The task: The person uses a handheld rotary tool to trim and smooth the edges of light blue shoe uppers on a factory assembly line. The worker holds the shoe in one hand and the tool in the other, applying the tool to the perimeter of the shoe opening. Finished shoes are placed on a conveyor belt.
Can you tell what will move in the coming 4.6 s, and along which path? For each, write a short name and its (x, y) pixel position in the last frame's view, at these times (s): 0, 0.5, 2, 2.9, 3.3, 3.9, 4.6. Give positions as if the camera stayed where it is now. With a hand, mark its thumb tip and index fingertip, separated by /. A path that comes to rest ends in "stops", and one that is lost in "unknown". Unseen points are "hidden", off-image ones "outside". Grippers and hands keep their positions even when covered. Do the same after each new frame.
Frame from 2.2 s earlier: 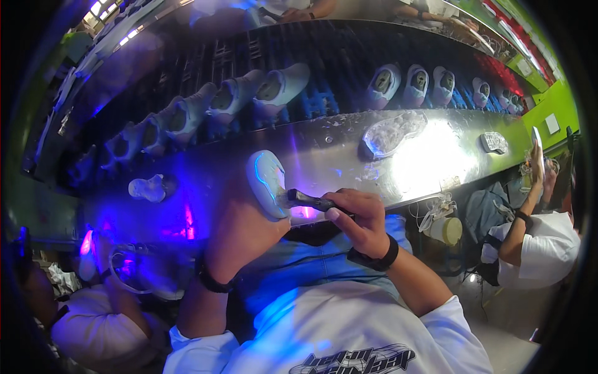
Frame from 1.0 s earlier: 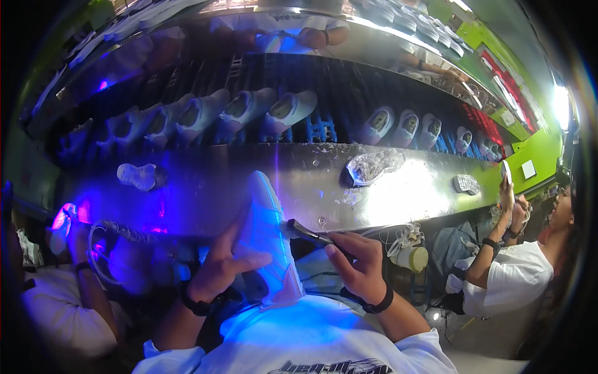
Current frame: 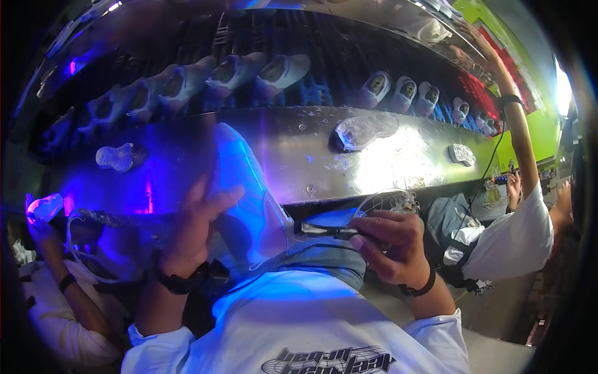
black handheld brush tool: (327, 231) (339, 199) (342, 193) (390, 184) (391, 191) (373, 194) (288, 203)
light blue shoe upper: (248, 192) (269, 199) (269, 216) (368, 78) (321, 74) stops
light blue shoe upper: (281, 74) (281, 74) (281, 74) (281, 74) (291, 50) (194, 75) (218, 226)
left hand: (237, 190)/(233, 159) (233, 181)/(248, 182) (245, 208)/(279, 231) (351, 88)/(351, 69) (272, 68)/(267, 58) (215, 95)/(220, 80) (240, 241)/(218, 200)
right hand: (355, 242)/(353, 227) (380, 209)/(379, 190) (356, 204)/(350, 196) (395, 202)/(387, 198) (395, 208)/(388, 201) (381, 218)/(374, 209) (300, 219)/(300, 219)

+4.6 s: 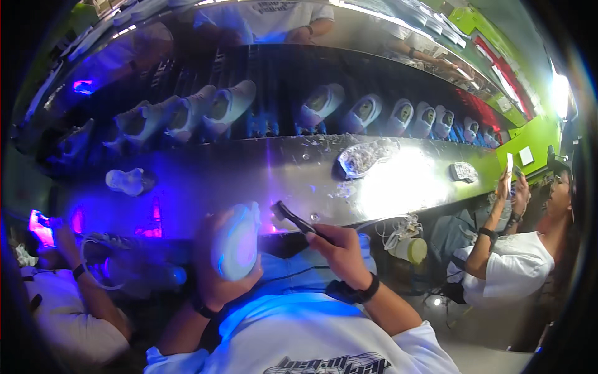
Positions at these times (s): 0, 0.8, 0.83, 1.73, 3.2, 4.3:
black handheld brush tool: (299, 222) (282, 234) (283, 230) (306, 277) (284, 221) (306, 226)
light blue shoe upper: (237, 241) (241, 265) (241, 266) (255, 255) (238, 183) (262, 250)
left hand: (256, 256)/(238, 217) (260, 278)/(247, 257) (260, 278)/(247, 258) (277, 262)/(263, 231) (247, 218)/(243, 188) (262, 278)/(244, 215)
right hand: (311, 236)/(310, 236) (299, 245)/(298, 240) (298, 241)/(298, 236) (323, 286)/(316, 277) (296, 232)/(294, 222) (326, 243)/(325, 231)

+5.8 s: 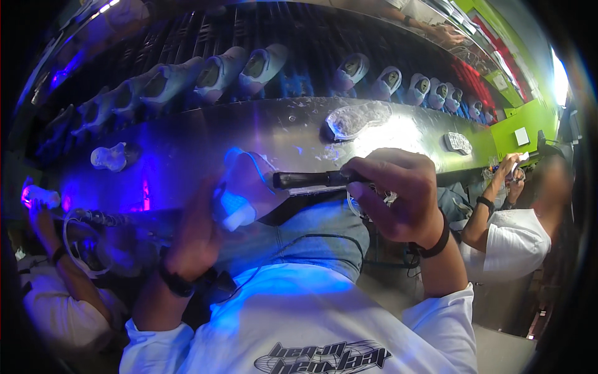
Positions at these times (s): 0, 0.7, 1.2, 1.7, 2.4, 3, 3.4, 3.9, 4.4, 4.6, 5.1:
black handheld brush tool: (313, 179) (324, 173) (327, 185) (320, 190) (379, 178) (367, 179) (337, 192) (280, 190) (260, 195) (263, 219) (262, 226)
light blue shoe upper: (248, 187) (257, 192) (258, 195) (285, 184) (356, 59) (308, 65) stops
light blue shoe upper: (262, 68) (262, 68) (262, 68) (262, 68) (262, 68) (266, 53) (207, 132) (215, 220) (223, 234) stops
left hand: (207, 175)/(231, 178) (238, 200)/(263, 213) (243, 209)/(265, 211) (239, 171)/(269, 172) (331, 71)/(328, 55) (227, 66)/(221, 56) (171, 129)/(174, 119) (237, 230)/(218, 198) (239, 242)/(221, 226) (236, 243)/(218, 225) (233, 243)/(218, 226)
right hand: (355, 189)/(352, 171) (351, 183)/(346, 163) (349, 195)/(345, 183) (344, 199)/(343, 192) (385, 196)/(378, 189) (373, 201)/(368, 193) (342, 210)/(341, 199) (293, 204)/(292, 205) (273, 206)/(271, 206) (274, 226)/(272, 223) (279, 238)/(282, 236)

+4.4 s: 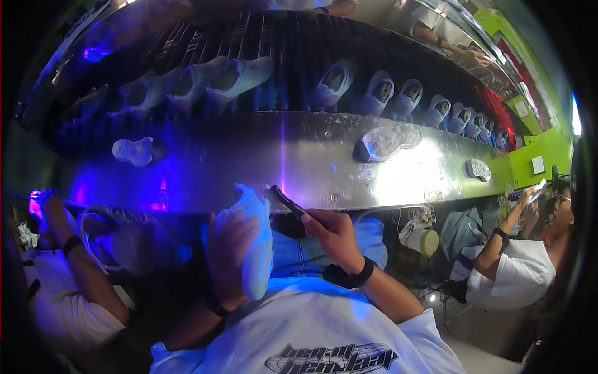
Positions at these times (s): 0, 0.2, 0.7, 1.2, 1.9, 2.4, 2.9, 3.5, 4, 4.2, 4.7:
black handheld brush tool: (292, 206) (293, 230) (293, 237) (309, 261) (325, 214) (295, 188) (291, 200) (317, 190) (327, 200) (329, 218) (340, 250)
light blue shoe upper: (250, 241) (248, 241) (248, 241) (257, 232) (274, 196) (244, 171) (238, 160) (265, 210) (274, 220) (273, 218) (265, 202)
left hand: (267, 251)/(254, 230) (263, 252)/(250, 229) (260, 251)/(249, 231) (281, 240)/(266, 209) (278, 207)/(278, 170) (268, 202)/(266, 167) (257, 197)/(253, 158) (265, 238)/(243, 171) (274, 257)/(256, 179) (276, 253)/(256, 177) (263, 217)/(251, 165)
right hand: (305, 217)/(302, 218) (305, 238)/(302, 235) (311, 249)/(312, 249) (327, 275)/(321, 262) (350, 226)/(347, 206) (311, 200)/(306, 184) (306, 211)/(304, 200) (335, 208)/(326, 205) (347, 222)/(347, 210) (350, 234)/(348, 220) (363, 260)/(357, 249)

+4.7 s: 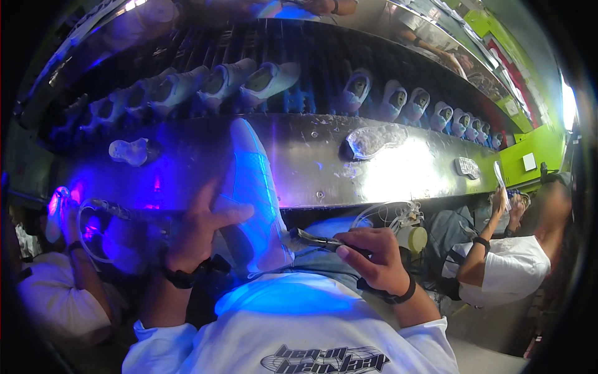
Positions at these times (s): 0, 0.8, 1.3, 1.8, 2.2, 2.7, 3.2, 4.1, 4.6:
black handheld brush tool: (320, 241) (340, 199) (342, 190) (343, 197) (350, 192) (348, 196) (345, 197) (394, 194) (400, 201)
light blue shoe upper: (254, 196) (274, 198) (277, 197) (292, 204) (290, 202) (295, 206) (292, 221) (350, 93) (348, 85)
left hand: (247, 207)/(240, 162) (244, 182)/(256, 178) (249, 215)/(273, 214) (261, 217)/(289, 221) (255, 206)/(283, 221) (265, 221)/(287, 225) (259, 219)/(284, 222) (353, 100)/(342, 76) (343, 72)/(340, 61)
right hand: (340, 251)/(336, 241) (376, 212)/(375, 194) (376, 200)/(370, 179) (368, 206)/(363, 189) (379, 204)/(381, 184) (374, 206)/(368, 186) (361, 210)/(357, 200) (400, 212)/(392, 205) (403, 216)/(397, 208)

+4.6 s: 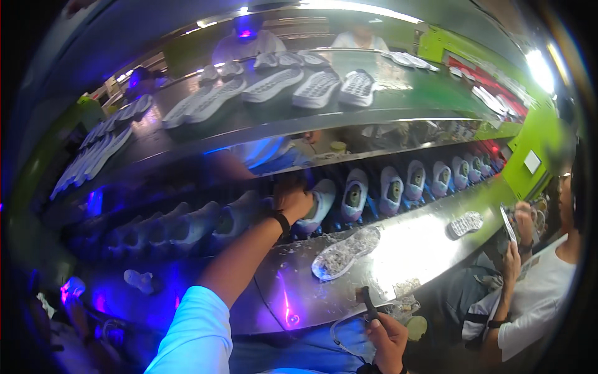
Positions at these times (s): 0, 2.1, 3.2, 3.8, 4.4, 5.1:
black handheld brush tool: (370, 307) (247, 331) (258, 369) (245, 330) (240, 321) (260, 325)
light blue shoe upper: (316, 204) (261, 232) stops
light blue shoe upper: (235, 215) (208, 357) (216, 346) (216, 320) (202, 303) (199, 306)
left hand: (308, 193)/(303, 182) (232, 365)/(210, 348) (231, 349)/(215, 329) (222, 330)/(210, 305) (218, 326)/(215, 308) (214, 324)/(194, 286)
right hand: (375, 321)/(370, 313) (260, 343)/(263, 337) outside/(268, 370) (263, 339)/(259, 327) (251, 330)/(248, 320) (269, 336)/(271, 328)

